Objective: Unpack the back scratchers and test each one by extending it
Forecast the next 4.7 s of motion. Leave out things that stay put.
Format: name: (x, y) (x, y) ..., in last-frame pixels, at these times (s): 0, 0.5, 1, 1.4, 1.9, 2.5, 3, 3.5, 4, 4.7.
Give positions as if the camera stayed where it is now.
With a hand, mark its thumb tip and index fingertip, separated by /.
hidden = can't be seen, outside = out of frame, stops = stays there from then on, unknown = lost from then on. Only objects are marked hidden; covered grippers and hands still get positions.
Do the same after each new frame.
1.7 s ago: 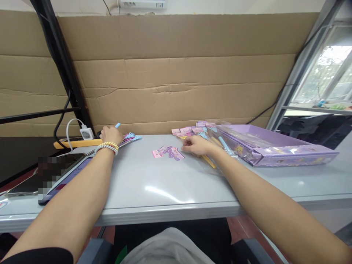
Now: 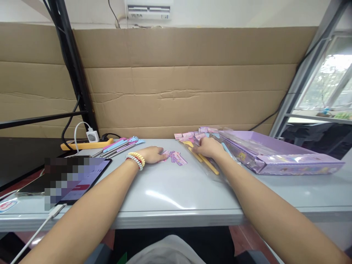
yellow telescopic back scratcher: (203, 158) (204, 158) (194, 149) (194, 150) (194, 152) (192, 152) (187, 146) (187, 136) (188, 133) (184, 138)
clear plastic wrapper with pink header: (204, 158) (205, 159) (194, 149) (194, 150) (194, 152) (192, 151) (188, 143) (191, 132) (195, 127) (194, 134)
left hand: (170, 156)/(164, 155) (170, 158)/(164, 155) (172, 156)/(164, 157) (172, 155)/(165, 157) (173, 155)/(164, 157) (173, 153)/(164, 158) (186, 155)/(178, 156) (174, 154)/(173, 150) (170, 148)/(172, 147) (174, 146)/(169, 147)
right hand: (193, 150)/(200, 150) (199, 150)/(199, 151) (196, 141)/(196, 146) (194, 139)/(195, 148) (195, 141)/(196, 146) (195, 140)/(195, 145) (192, 138)/(191, 145) (187, 137)/(187, 141) (186, 140)/(188, 139) (184, 142)/(183, 137)

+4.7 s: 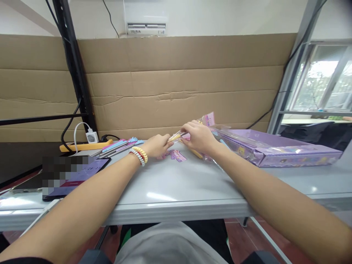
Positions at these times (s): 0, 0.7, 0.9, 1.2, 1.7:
yellow telescopic back scratcher: (183, 133) (183, 143) (181, 142) (180, 141) (171, 132)
clear plastic wrapper with pink header: (191, 128) (189, 143) (188, 142) (187, 141) (190, 136)
left hand: (173, 143)/(168, 145) (168, 152)/(170, 141) (162, 148)/(163, 141) (162, 142)/(165, 143) (152, 129)/(153, 129)
right hand: (183, 138)/(182, 134) (190, 145)/(189, 145) (191, 145)/(189, 144) (191, 143)/(189, 142) (189, 138)/(190, 139)

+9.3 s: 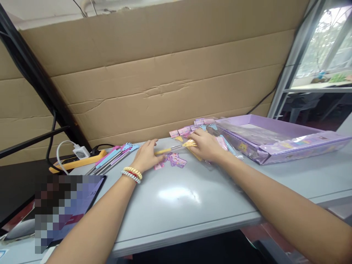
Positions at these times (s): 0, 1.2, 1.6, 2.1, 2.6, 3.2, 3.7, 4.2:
yellow telescopic back scratcher: (175, 148) (176, 137) (159, 131) (167, 130) (179, 138) (173, 147) (193, 127) (196, 127)
clear plastic wrapper with pink header: (198, 144) (201, 127) (225, 117) (260, 135) stops
left hand: (165, 156)/(159, 141) (167, 148)/(162, 143) (151, 140)/(146, 148) (158, 142)/(153, 149) (168, 148)/(163, 154) (173, 149)/(171, 152) (147, 144)/(141, 150) (131, 139)/(129, 147)
right hand: (192, 145)/(188, 141) (190, 144)/(191, 121) (206, 128)/(213, 113) (186, 157)/(180, 145) (193, 130)/(194, 140) (184, 144)/(188, 149) (254, 100)/(254, 108) (276, 104)/(273, 109)

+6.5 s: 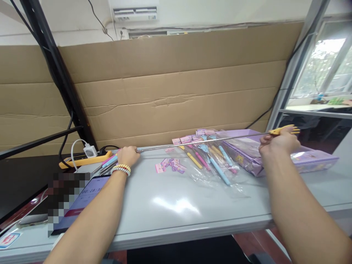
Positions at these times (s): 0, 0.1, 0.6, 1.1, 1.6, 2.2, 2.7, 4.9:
yellow telescopic back scratcher: (206, 141) (207, 141) (193, 138) (173, 153) (183, 143) (186, 143) (189, 145) (185, 147)
left hand: (136, 154)/(136, 154) (136, 154)/(137, 154) (153, 151)/(151, 152) (167, 157)/(165, 159) (177, 151)/(175, 155) (182, 155)/(181, 155) (187, 160)/(181, 160) (181, 165)/(179, 154)
right hand: (289, 127)/(282, 131) (290, 127)/(282, 131) (234, 119)/(231, 129) (186, 148)/(190, 159) (190, 130)/(192, 138) (176, 138)/(191, 145) (178, 139)/(194, 143) (171, 147)/(183, 151)

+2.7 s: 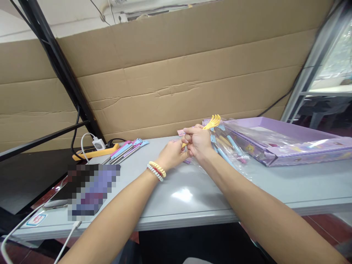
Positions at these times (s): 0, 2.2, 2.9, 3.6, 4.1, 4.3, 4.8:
yellow telescopic back scratcher: (195, 135) (191, 137) (191, 132) (184, 135) (183, 134) (185, 131) (190, 130)
left hand: (193, 151)/(186, 151) (187, 155)/(184, 145) (188, 150)/(178, 143) (184, 154)/(177, 148) (178, 150)/(170, 154) (180, 148)/(173, 155) (187, 152)/(172, 156)
right hand: (184, 130)/(200, 133) (176, 138)/(188, 142) (177, 133)/(189, 136) (165, 144)/(183, 143) (172, 139)/(185, 139) (176, 135)/(188, 135) (185, 118)/(195, 126)

